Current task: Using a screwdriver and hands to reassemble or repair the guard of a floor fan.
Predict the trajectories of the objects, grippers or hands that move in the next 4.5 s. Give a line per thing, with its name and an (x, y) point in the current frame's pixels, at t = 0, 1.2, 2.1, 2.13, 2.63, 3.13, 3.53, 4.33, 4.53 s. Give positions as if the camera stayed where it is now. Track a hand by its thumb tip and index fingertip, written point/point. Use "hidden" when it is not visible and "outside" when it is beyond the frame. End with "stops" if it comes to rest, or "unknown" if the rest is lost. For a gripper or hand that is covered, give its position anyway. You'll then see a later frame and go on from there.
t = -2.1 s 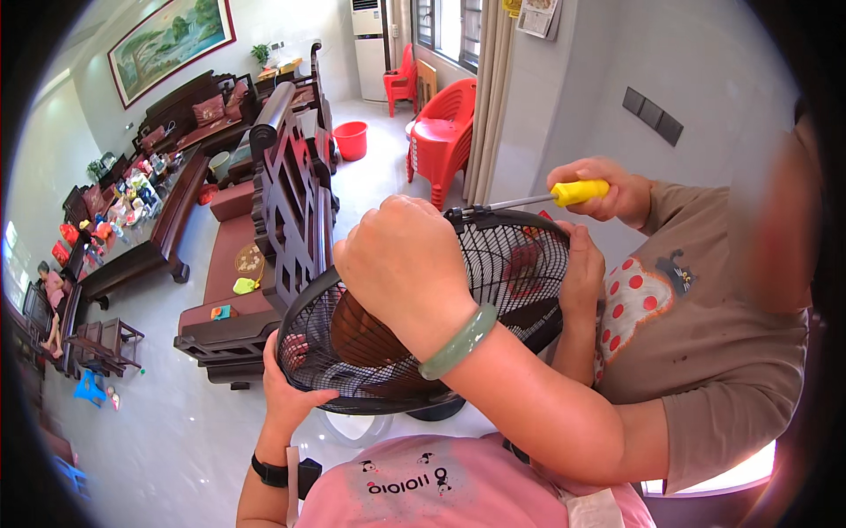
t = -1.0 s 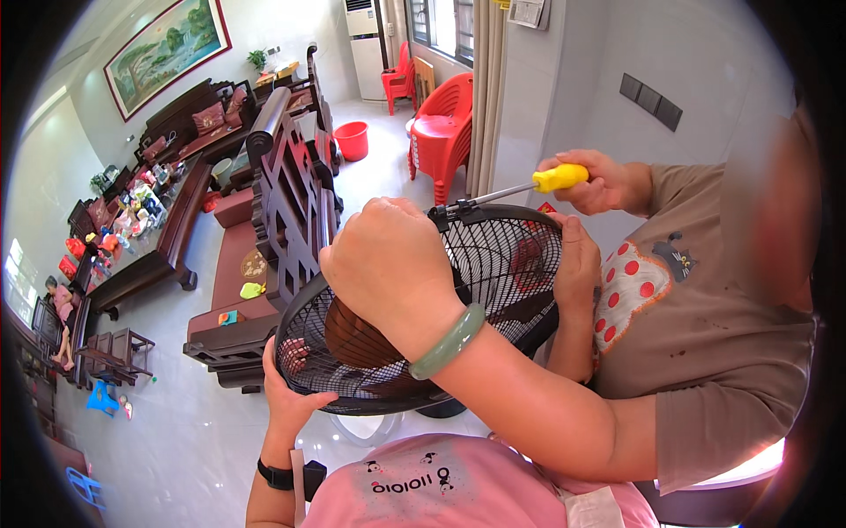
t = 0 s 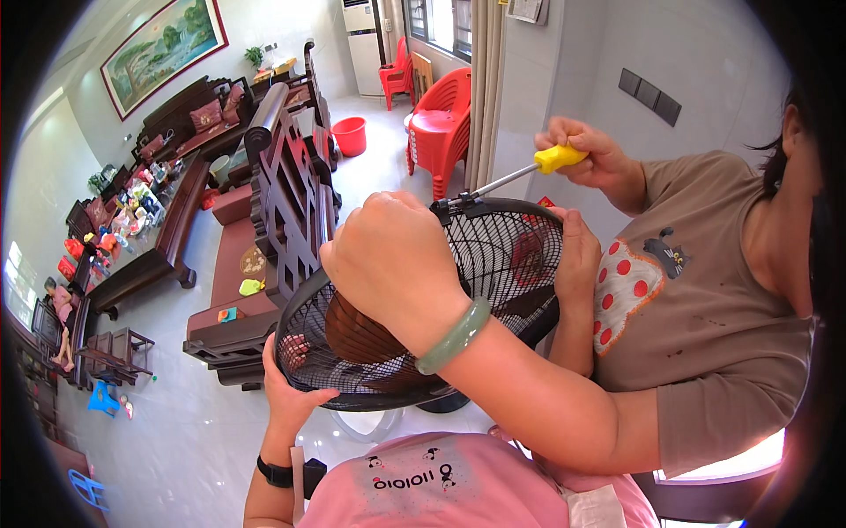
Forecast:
left hand: (341, 391)/(272, 330) (338, 384)/(280, 323) (342, 384)/(282, 320) (344, 384)/(284, 320) (341, 392)/(272, 329) (343, 384)/(282, 321) (340, 375)/(277, 313) (341, 376)/(280, 310) (339, 383)/(274, 316)
right hand: (362, 235)/(374, 253) (360, 247)/(370, 252) (360, 245)/(369, 252) (363, 244)/(372, 251) (365, 250)/(374, 257) (370, 253)/(380, 260) (369, 230)/(376, 235) (579, 217)/(553, 221) (587, 219)/(556, 218)

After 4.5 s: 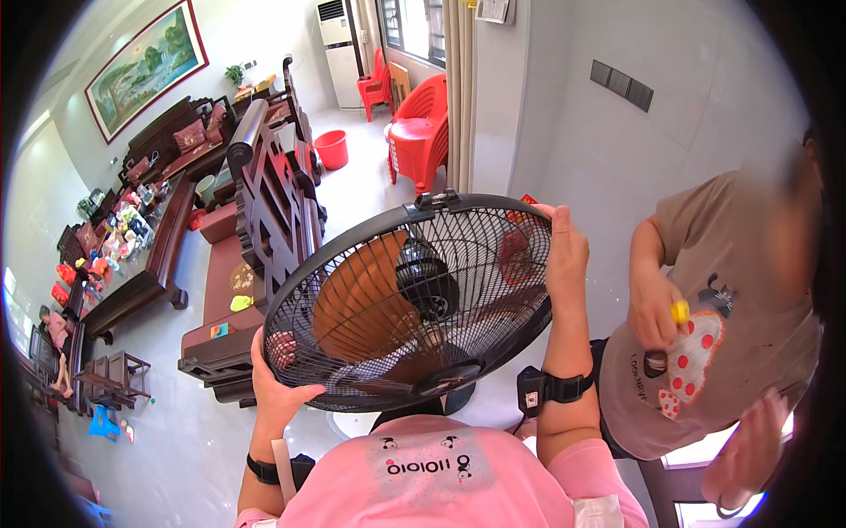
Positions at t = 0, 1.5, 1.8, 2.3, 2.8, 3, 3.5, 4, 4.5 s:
black floor fan with wire guard: (408, 304) (423, 320) (424, 324) (413, 321) (411, 331) (403, 332) (404, 322) (386, 318) (381, 323)
left hand: (329, 389)/(262, 325) (340, 409)/(270, 346) (340, 416)/(264, 354) (330, 414)/(267, 376) (338, 426)/(308, 400) (367, 431)/(346, 406) (367, 418)/(349, 401) (354, 411)/(342, 398) (342, 418)/(336, 396)
right hand: (565, 206)/(536, 210) (571, 298)/(551, 288) (551, 314)/(534, 309) (539, 313)/(525, 305) (533, 313)/(520, 306) (535, 314)/(521, 307) (540, 315)/(528, 312) (542, 312)/(515, 305) (545, 313)/(502, 313)

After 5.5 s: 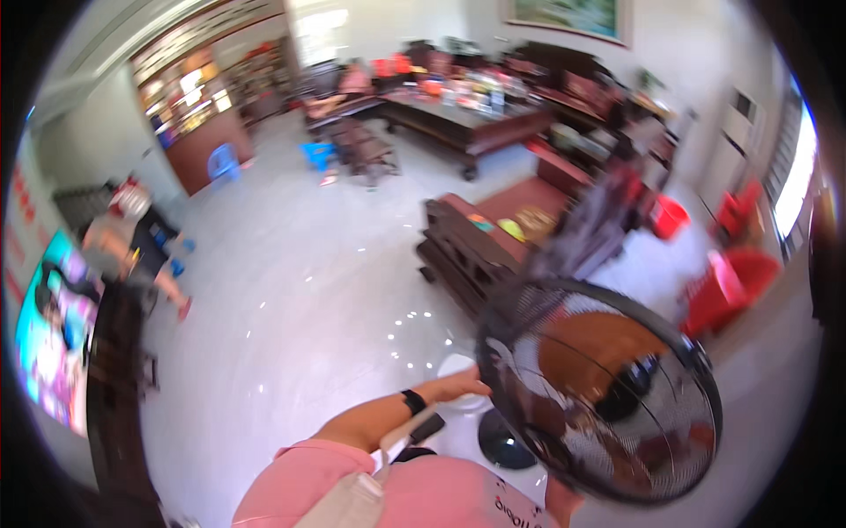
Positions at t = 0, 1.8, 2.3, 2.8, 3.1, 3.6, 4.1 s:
black floor fan with wire guard: (598, 389) (600, 388) (576, 397) (580, 391) (583, 391) (590, 390) (602, 390)
left hand: (491, 393)/(501, 363) (475, 400)/(501, 395) (479, 360)/(481, 342) (474, 348)/(476, 307) (480, 353)/(481, 298) (492, 352)/(490, 281) (521, 358)/(525, 266)
right hand: (558, 461)/(568, 456) (569, 469)/(581, 454) (592, 476)/(579, 457) stops

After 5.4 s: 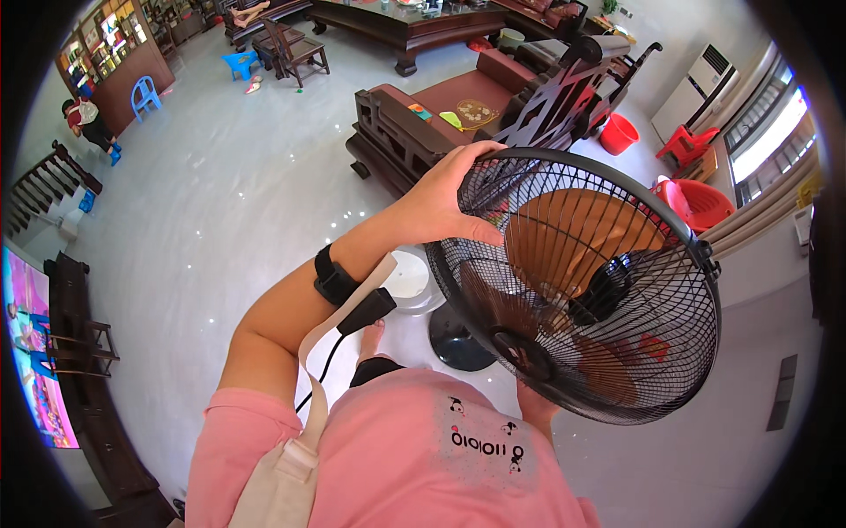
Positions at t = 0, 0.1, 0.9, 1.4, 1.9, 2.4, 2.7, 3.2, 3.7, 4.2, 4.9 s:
black floor fan with wire guard: (574, 285) (574, 284) (579, 288) (570, 289) (555, 302) (553, 320) (553, 330) (545, 351) (546, 347) (548, 321) (565, 311)
left hand: (501, 249)/(500, 143) (500, 248)/(500, 143) (504, 244)/(506, 147) (485, 243)/(487, 147) (472, 251)/(498, 149) (457, 252)/(521, 174) (455, 258)/(520, 176) (460, 265)/(526, 174) (459, 265)/(523, 173) (446, 263)/(511, 167) (526, 282)/(564, 161)
right hand: (571, 373)/(552, 353) (570, 373)/(551, 350) (579, 382)/(559, 353) (574, 381)/(554, 356) (564, 390)/(542, 366) (563, 396)/(547, 378) (565, 408)/(550, 389) (563, 434)/(550, 414) (564, 430)/(551, 410) (570, 405)/(558, 386) (594, 403)/(592, 383)

